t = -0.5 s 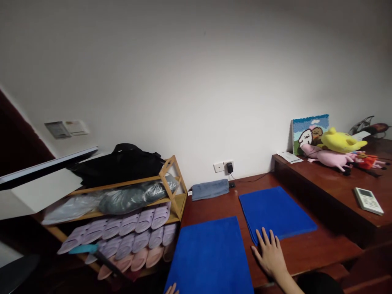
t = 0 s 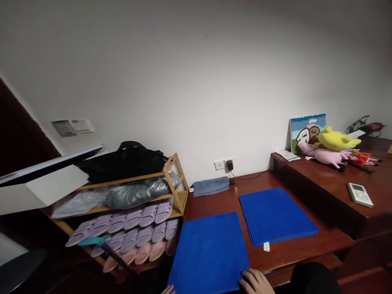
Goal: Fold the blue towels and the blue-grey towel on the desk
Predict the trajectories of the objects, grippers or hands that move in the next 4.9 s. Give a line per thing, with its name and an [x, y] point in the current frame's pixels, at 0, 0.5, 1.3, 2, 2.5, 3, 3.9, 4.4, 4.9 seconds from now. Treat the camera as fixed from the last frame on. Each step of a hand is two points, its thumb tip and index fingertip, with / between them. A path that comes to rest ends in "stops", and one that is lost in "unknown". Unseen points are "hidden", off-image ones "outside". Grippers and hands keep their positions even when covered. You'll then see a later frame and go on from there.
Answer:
blue towel: [210, 253] [212, 262] [280, 209] [282, 208] [281, 210] [276, 211] [266, 185] stops
stack of blue towels: [276, 215] [276, 215] [276, 215] [276, 215] [276, 215] [276, 213] [266, 186] stops
right hand: [243, 290]/[237, 280] [257, 241]/[249, 236] [302, 172]/[299, 173] [315, 225]/[311, 224] [315, 226]/[311, 226] [260, 208]/[261, 200] [255, 193]/[256, 187] [254, 191]/[254, 186] [218, 195]/[218, 190]

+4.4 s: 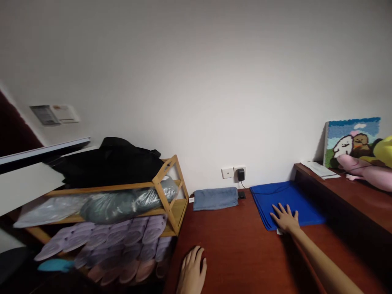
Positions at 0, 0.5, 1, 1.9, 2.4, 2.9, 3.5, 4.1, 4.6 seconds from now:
blue towel: [285, 204] [291, 209] stops
stack of blue towels: [285, 207] [292, 211] stops
blue-grey towel: [216, 198] [215, 200] [228, 251] outside outside outside outside outside outside
left hand: [202, 260]/[204, 250] [201, 263]/[204, 251] [201, 259]/[205, 255] outside [184, 260]/[190, 257] unknown
right hand: [272, 213]/[272, 205] [225, 212]/[225, 204] outside/[225, 279] outside outside/[301, 276] [323, 285]/[312, 266] outside/[347, 293] outside outside

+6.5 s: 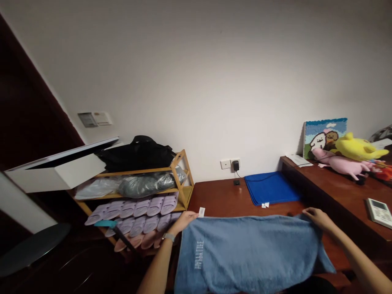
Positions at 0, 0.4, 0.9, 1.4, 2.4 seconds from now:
blue-grey towel: [251, 252] [248, 195] [241, 235] [244, 241] [243, 239]
left hand: [201, 213]/[199, 219] [175, 183]/[177, 184] [183, 257]/[187, 255] [192, 260]/[194, 260] [198, 223]/[200, 216]
right hand: [302, 210]/[302, 212] [323, 180]/[320, 181] [314, 246]/[314, 249] [306, 254]/[300, 243] [283, 214]/[280, 208]

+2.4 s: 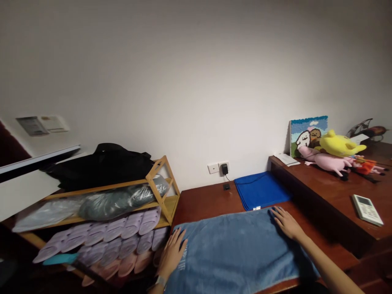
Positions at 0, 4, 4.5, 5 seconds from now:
stack of blue towels: [261, 192] hidden hidden outside

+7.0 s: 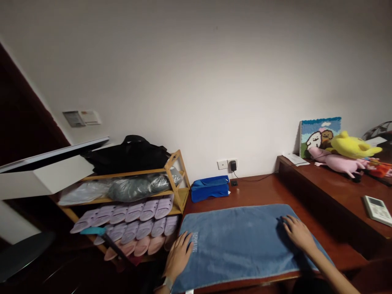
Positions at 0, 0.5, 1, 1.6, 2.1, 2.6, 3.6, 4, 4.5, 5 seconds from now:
left hand: [191, 242]/[192, 233] [194, 223]/[195, 216] stops
right hand: [285, 224]/[282, 218] [276, 213]/[275, 205] [283, 210]/[281, 207] [284, 205]/[284, 204] [284, 204]/[281, 205] [255, 213]/[252, 206] [284, 213]/[282, 206] [230, 220]/[229, 210] [269, 213]/[268, 205] unknown

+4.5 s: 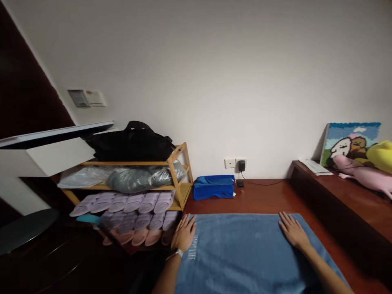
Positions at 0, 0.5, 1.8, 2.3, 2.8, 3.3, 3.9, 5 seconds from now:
left hand: [194, 224]/[195, 216] [194, 224]/[196, 216] [199, 257]/[200, 242] [196, 259]/[198, 245] [195, 258]/[199, 246] [189, 261]/[193, 249] [194, 225]/[197, 218] unknown

